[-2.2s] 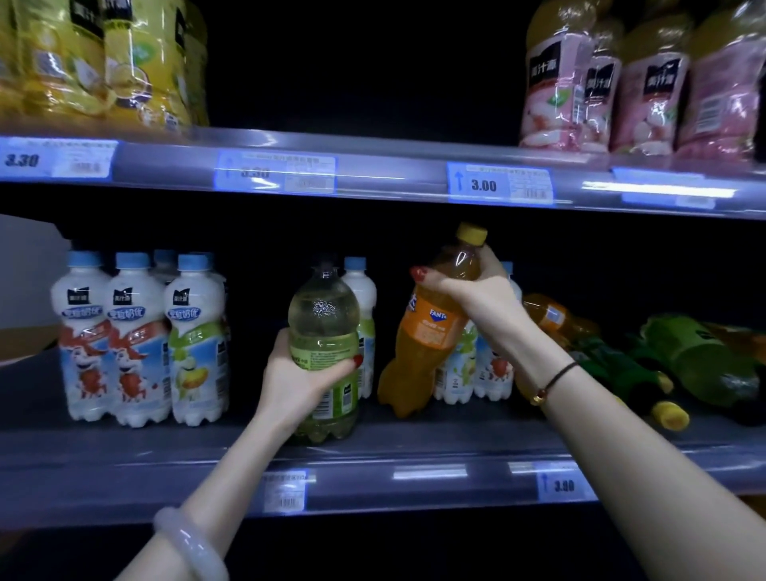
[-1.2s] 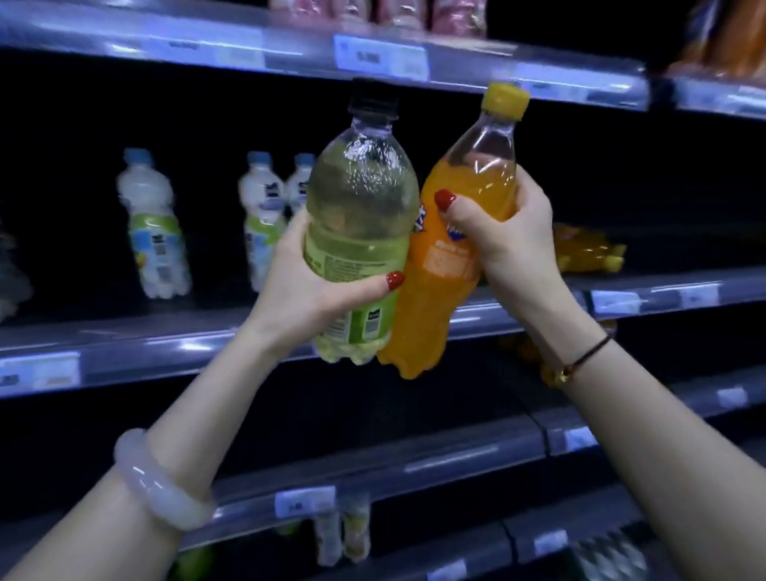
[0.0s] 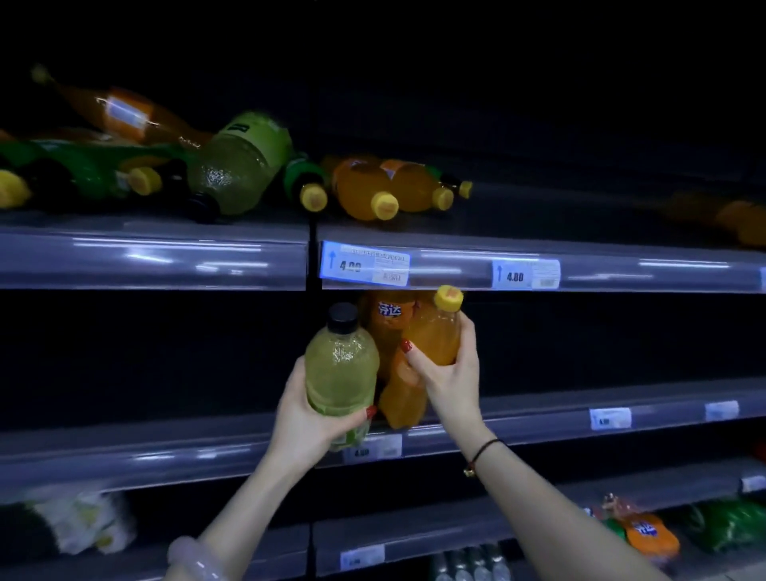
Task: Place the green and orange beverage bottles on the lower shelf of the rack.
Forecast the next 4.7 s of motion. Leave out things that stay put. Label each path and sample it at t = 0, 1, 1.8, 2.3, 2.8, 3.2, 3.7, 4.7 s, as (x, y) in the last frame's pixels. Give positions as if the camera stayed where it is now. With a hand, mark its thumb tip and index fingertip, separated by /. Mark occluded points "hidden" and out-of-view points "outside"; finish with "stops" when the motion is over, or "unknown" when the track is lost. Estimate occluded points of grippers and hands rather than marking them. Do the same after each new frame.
pale green juice bottle with black cap: (342, 375) (352, 366) outside (7, 68) outside hidden outside outside
pale green juice bottle with black cap: (237, 164) (237, 164) (233, 152) (236, 144) (103, 96) outside outside outside
left hand: (370, 418)/(341, 359) (378, 415)/(354, 341) outside (47, 108)/(24, 53) outside unknown
right hand: (404, 347)/(442, 309) (412, 337)/(429, 332) (185, 146)/(186, 106) (156, 107)/(186, 63) outside unknown

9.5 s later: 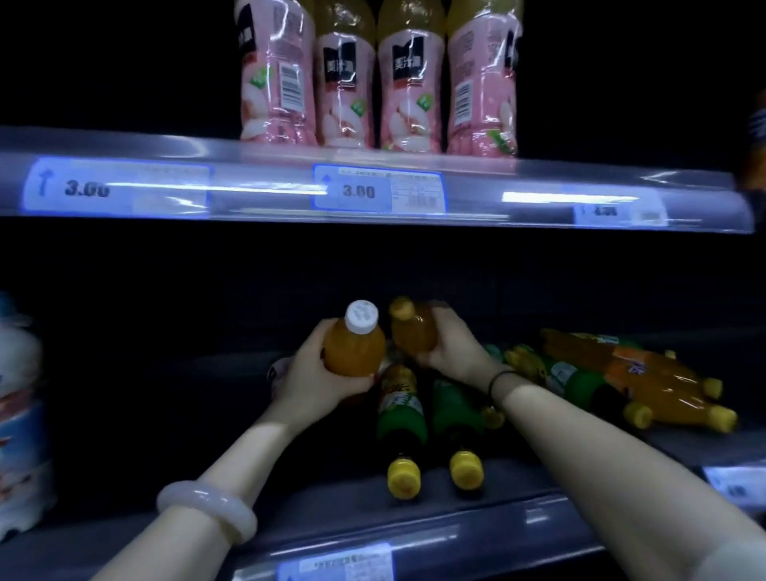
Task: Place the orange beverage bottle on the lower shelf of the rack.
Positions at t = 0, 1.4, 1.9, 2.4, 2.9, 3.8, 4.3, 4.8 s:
orange soda bottle with white cap: (356, 345) outside (684, 576) (649, 554) (640, 545) (649, 544) stops
orange Fanta bottle with yellow cap: (414, 329) outside outside (709, 567) (701, 564) stops
orange Fanta bottle with yellow cap: (664, 398) (664, 398) (664, 398) (664, 398) (664, 398) (668, 390) (696, 342) (720, 341)
orange Fanta bottle with yellow cap: (656, 369) (656, 369) (656, 369) (656, 369) (656, 369) (656, 369) (670, 372) outside
left hand: (382, 382)/(359, 326) outside outside/(659, 536) (668, 538)/(618, 499) (658, 549)/(619, 495) (692, 424)/(678, 370) (728, 374)/(694, 318) (764, 372)/(717, 313)
right hand: (408, 357)/(414, 319) outside outside/(749, 540) (709, 573)/(699, 522) (710, 567)/(716, 548) (703, 416)/(687, 386) (683, 385)/(685, 370) outside

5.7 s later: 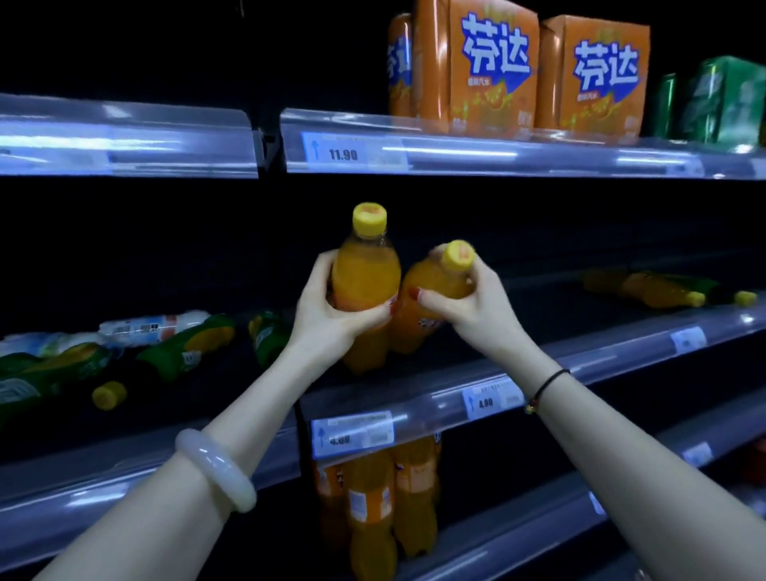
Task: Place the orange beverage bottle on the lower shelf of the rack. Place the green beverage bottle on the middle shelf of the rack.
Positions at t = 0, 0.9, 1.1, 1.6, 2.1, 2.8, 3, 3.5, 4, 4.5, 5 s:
orange Fanta bottle with yellow cap: (365, 287) (640, 493) (554, 518) (493, 461) (473, 463) (483, 482) (483, 482) hidden hidden hidden hidden
orange Fanta bottle with yellow cap: (429, 300) (693, 428) (615, 492) (510, 427) (488, 442) (508, 458) (508, 458) hidden hidden hidden hidden
green Sprite bottle with yellow cap: (174, 357) (174, 357) (174, 357) (174, 357) (174, 357) (174, 357) (174, 357) (175, 346) (191, 312) (217, 307) (210, 308)
green Sprite bottle with yellow cap: (269, 335) (269, 335) (269, 335) (269, 335) (269, 335) (269, 335) (269, 335) (265, 339) (265, 305) (265, 316) (265, 309)
left hand: (395, 311)/(360, 257) (691, 501)/(624, 433) (598, 514)/(525, 465) (523, 469)/(472, 434) (491, 443)/(452, 444) (490, 439)/(478, 430) (456, 410)/(471, 406) (141, 387)/(107, 342) (153, 263)/(143, 268) (210, 274)/(188, 245) (217, 295)/(191, 263)
right hand: (417, 296)/(429, 262) (676, 388)/(676, 361) (598, 471)/(598, 445) (494, 422)/(486, 402) (472, 405)/(469, 396) (503, 440)/(498, 443) (476, 432)/(456, 429) (252, 382)/(280, 332) (238, 229)/(237, 228) (220, 335)/(234, 300) (245, 301)/(254, 295)

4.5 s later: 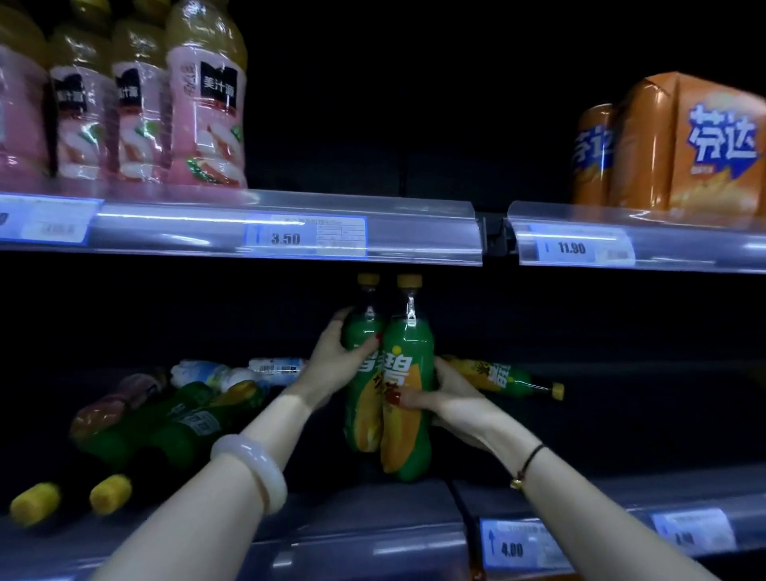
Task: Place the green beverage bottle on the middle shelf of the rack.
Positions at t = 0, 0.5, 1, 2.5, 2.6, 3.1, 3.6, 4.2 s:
green Sprite bottle with yellow cap: (365, 365) (360, 366) (359, 366) (356, 372) (351, 373) (334, 370) (327, 371) (318, 354)
green Sprite bottle with yellow cap: (408, 381) (402, 371) (390, 365) stops
green Sprite bottle with yellow cap: (500, 377) (500, 377) (489, 380) (448, 368) (442, 368) (406, 370) (393, 369) (392, 367)
green Sprite bottle with yellow cap: (186, 437) (186, 437) (186, 437) (186, 437) (186, 437) (186, 437) (186, 437) (223, 424)
left hand: (378, 339)/(357, 307) (379, 358)/(356, 323) (374, 360)/(359, 325) (372, 368)/(342, 319) (366, 367)/(337, 319) (350, 363)/(328, 321) (316, 386)/(301, 353) (214, 442)/(205, 383)
right hand: (388, 403)/(395, 366) (407, 369)/(408, 361) (540, 400)/(541, 381) (434, 346)/(441, 339) (428, 347)/(430, 339) (391, 347)/(394, 342) (358, 382)/(395, 359) (360, 393)/(400, 361)

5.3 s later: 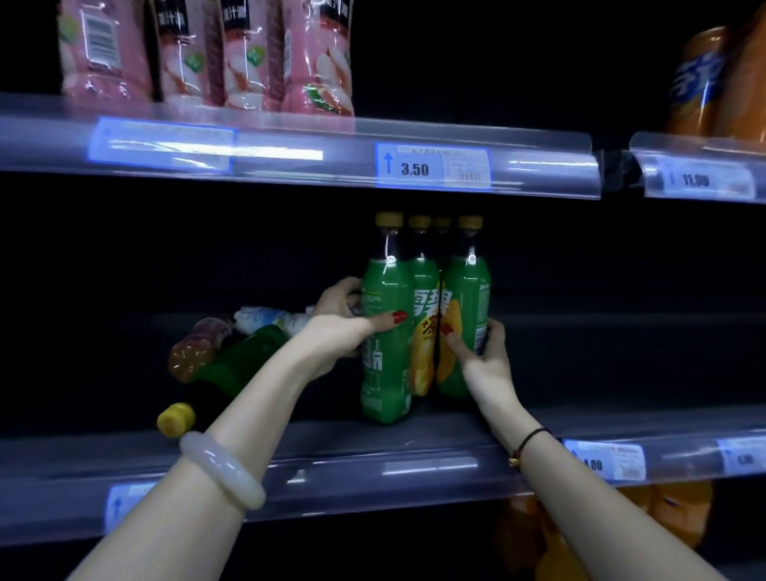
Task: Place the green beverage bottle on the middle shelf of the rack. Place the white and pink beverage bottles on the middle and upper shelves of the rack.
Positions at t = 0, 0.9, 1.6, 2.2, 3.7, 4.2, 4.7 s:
green Sprite bottle with yellow cap: (467, 309) (446, 293) (446, 293) (446, 293) hidden hidden hidden
green Sprite bottle with yellow cap: (387, 323) (417, 317) (417, 317) (430, 320) (494, 330) stops
green Sprite bottle with yellow cap: (231, 371) (231, 371) (298, 307) (376, 324) (436, 325) stops
left hand: (398, 316)/(380, 288) (221, 346)/(223, 335) (275, 370)/(289, 324) (367, 360)/(368, 333) unknown
right hand: (446, 331)/(468, 316) (363, 322)/(372, 292) (261, 309)/(292, 290) (403, 353)/(441, 335) (320, 324)/(328, 316) unknown

